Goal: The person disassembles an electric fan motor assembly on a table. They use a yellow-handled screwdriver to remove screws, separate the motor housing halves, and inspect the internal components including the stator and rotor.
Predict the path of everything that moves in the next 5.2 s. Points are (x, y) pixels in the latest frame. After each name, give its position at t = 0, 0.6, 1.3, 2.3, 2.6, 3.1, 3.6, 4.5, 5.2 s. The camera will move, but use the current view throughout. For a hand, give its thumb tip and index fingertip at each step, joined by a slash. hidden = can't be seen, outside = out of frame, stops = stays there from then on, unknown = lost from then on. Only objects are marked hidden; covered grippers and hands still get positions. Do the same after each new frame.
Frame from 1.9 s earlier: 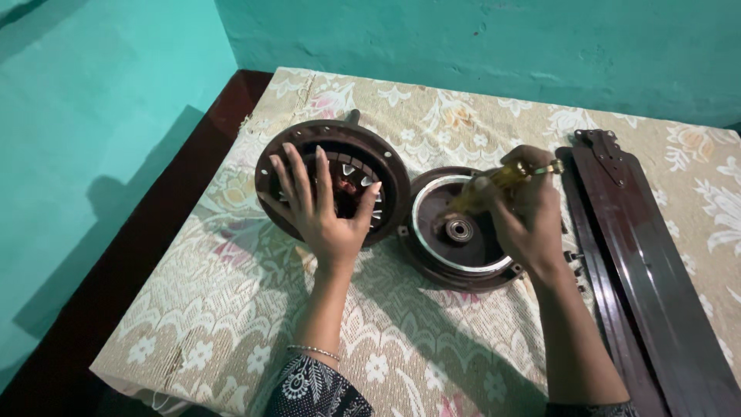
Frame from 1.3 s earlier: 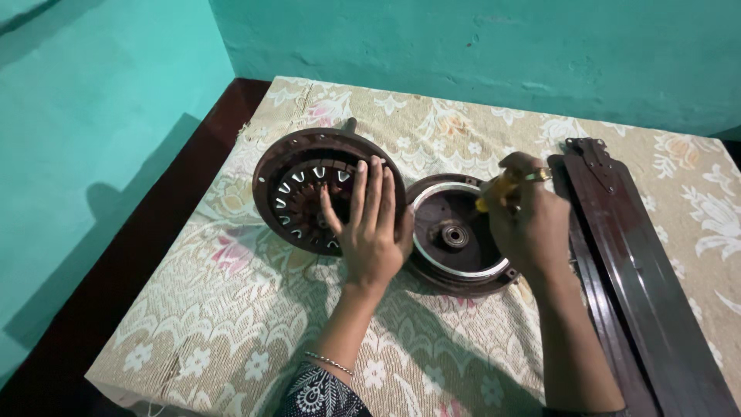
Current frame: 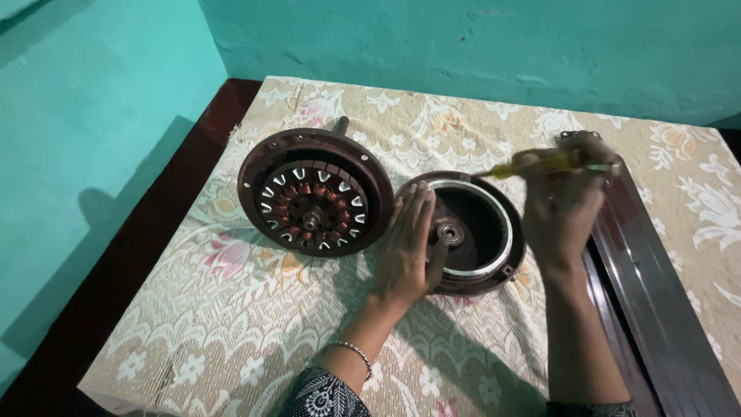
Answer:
yellow-handled screwdriver: (527, 166) (574, 171) (574, 199) (555, 241) (549, 254) stops
left hand: (444, 235)/(428, 194) (434, 232)/(414, 190) (421, 226)/(413, 195) (406, 253)/(387, 233) (396, 243)/(387, 228) (391, 245)/(385, 229) (404, 243)/(393, 230) (286, 168)/(215, 146) (242, 193)/(270, 185)
right hand: (534, 154)/(565, 147) (591, 155)/(626, 147) (589, 204)/(593, 198) (499, 203)/(498, 198) (400, 226)/(419, 235) (394, 235)/(407, 234) (432, 295)/(444, 262) (382, 159)/(381, 151) (389, 165)/(360, 173)

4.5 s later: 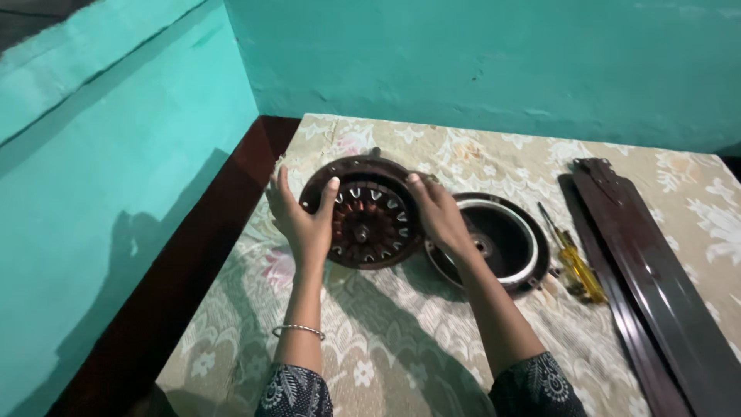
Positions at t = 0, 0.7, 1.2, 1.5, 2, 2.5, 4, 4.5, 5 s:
fan motor housing half with stator and rod: (364, 212) (361, 212) (371, 234) (370, 238) (380, 262) (464, 217) (486, 222) (486, 225) (485, 231)
motor housing half with silver rotor ring: (487, 243) (487, 243) (487, 243) (487, 243) (487, 243) (487, 243) (449, 268) (460, 281) (462, 287)
left hand: (337, 184)/(280, 167) (295, 207)/(313, 202) (291, 213)/(323, 205) (291, 214)/(324, 205) (308, 217)/(333, 221) (361, 166)/(398, 153) (406, 212)/(413, 213) (427, 217)/(423, 202) (425, 222)/(423, 213)
right hand: (416, 176)/(413, 171) (418, 183)/(393, 190) (408, 210)/(397, 220) (388, 199)/(376, 208) (408, 164)/(399, 204) (558, 152)/(528, 187) (528, 135)/(518, 180) (508, 138)/(504, 179) (500, 141)/(495, 183)

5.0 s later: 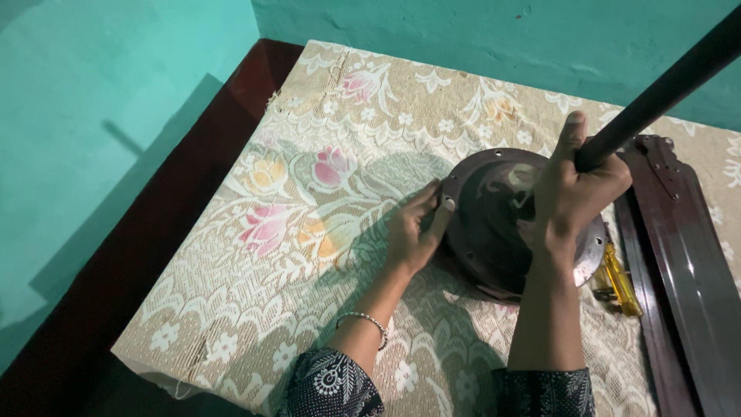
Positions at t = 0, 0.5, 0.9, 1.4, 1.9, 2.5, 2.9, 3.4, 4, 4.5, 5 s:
motor housing half with silver rotor ring: (480, 286) hidden hidden hidden hidden hidden hidden hidden (496, 285) (495, 285) (501, 289)
left hand: (448, 206)/(445, 191) (445, 202)/(445, 188) (445, 199)/(445, 183) (444, 202)/(445, 185) (445, 202)/(443, 184) (445, 202)/(440, 181) (444, 203)/(441, 183) (444, 202)/(441, 182) (443, 202)/(442, 181) (453, 198)/(446, 192) (449, 196)/(431, 183)
right hand: (577, 114)/(555, 171) (576, 117)/(548, 169) (575, 118)/(554, 173) (579, 122)/(552, 172) (579, 125)/(552, 176) (575, 127)/(549, 176) (572, 125)/(550, 172) (564, 125)/(545, 176) (529, 160)/(534, 187) (518, 164)/(518, 182) (620, 189)/(593, 184)

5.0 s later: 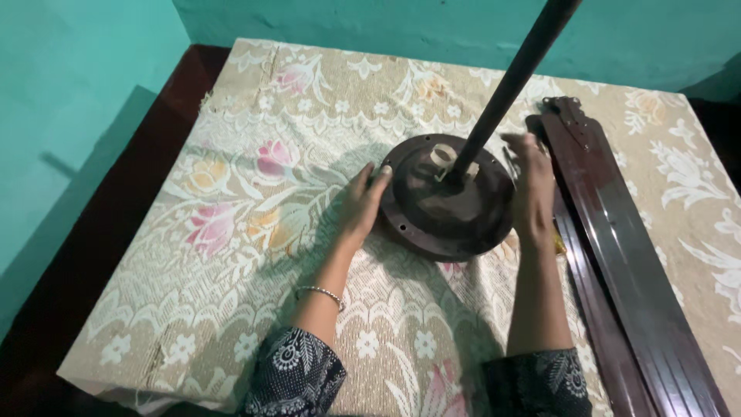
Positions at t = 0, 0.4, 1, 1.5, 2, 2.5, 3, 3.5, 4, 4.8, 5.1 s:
yellow-handled screwdriver: (557, 240) (557, 240) (557, 240) (557, 240) (557, 240) (569, 218) (569, 216) (549, 217) stops
left hand: (385, 173)/(370, 165) (385, 160)/(373, 154) (387, 176)/(380, 159) (381, 191)/(361, 175) (381, 182)/(341, 169) (403, 192)/(369, 160) (415, 195)/(395, 161) (410, 190)/(391, 160) (405, 191)/(392, 164) (407, 193)/(403, 171) (408, 194)/(403, 171)
right hand: (525, 143)/(509, 143) (507, 173)/(498, 181) (501, 172)/(492, 194) (498, 170)/(492, 160) (524, 179)/(521, 172) (553, 227)/(551, 216) (561, 232)/(559, 218) (529, 236)/(530, 230) (509, 221)/(506, 213) (436, 248)/(435, 237) (437, 249)/(436, 240)

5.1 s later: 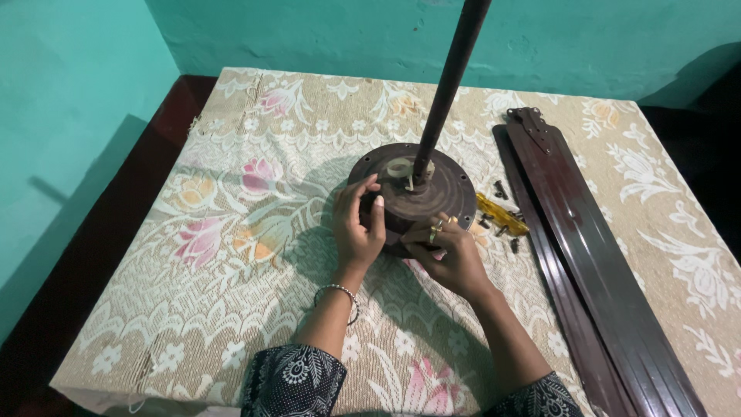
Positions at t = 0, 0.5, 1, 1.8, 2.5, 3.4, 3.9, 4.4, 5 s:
yellow-handled screwdriver: (494, 211) (494, 211) (493, 206) (537, 186) (503, 146) (472, 145) (457, 153) (450, 157) (445, 158)
left hand: (379, 198)/(373, 177) (380, 198)/(373, 176) (401, 207)/(397, 185) (395, 200)/(390, 179) (385, 198)/(381, 179) (408, 251)/(399, 237) stops
right hand: (409, 249)/(408, 240) (425, 242)/(418, 230) (494, 217)/(497, 197) (553, 189)/(565, 184) (505, 131)/(549, 96) (496, 127)/(527, 91) (479, 135)/(507, 99) (472, 140)/(500, 105) (468, 139)/(496, 105)

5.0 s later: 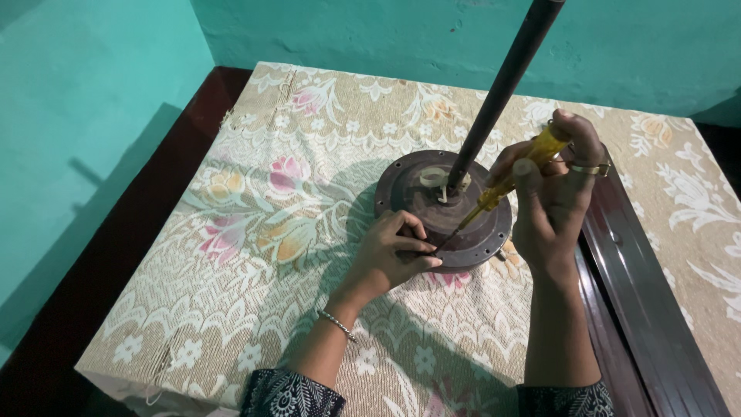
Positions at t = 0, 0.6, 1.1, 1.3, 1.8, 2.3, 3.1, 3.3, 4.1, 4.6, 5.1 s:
yellow-handled screwdriver: (504, 185) (503, 185) (499, 182) (496, 179) (498, 173) (501, 167) (494, 173) (492, 171) (488, 178) (501, 180) (492, 184)
left hand: (440, 265)/(428, 255) (441, 267)/(431, 254) (438, 268)/(431, 253) (435, 259)/(433, 243) (482, 223)/(485, 172) (484, 202)/(491, 174) (476, 222)/(482, 195) (436, 262)/(434, 238) (436, 263)/(433, 251) stops
right hand: (519, 160)/(556, 126) (518, 163)/(555, 128) (520, 166)/(548, 114) (511, 168)/(545, 119) (485, 177)/(537, 128) (490, 169)/(533, 126) (493, 162)/(528, 120) (498, 161)/(535, 111) (491, 159)/(526, 112) (504, 156)/(547, 114) (505, 158)/(531, 124)

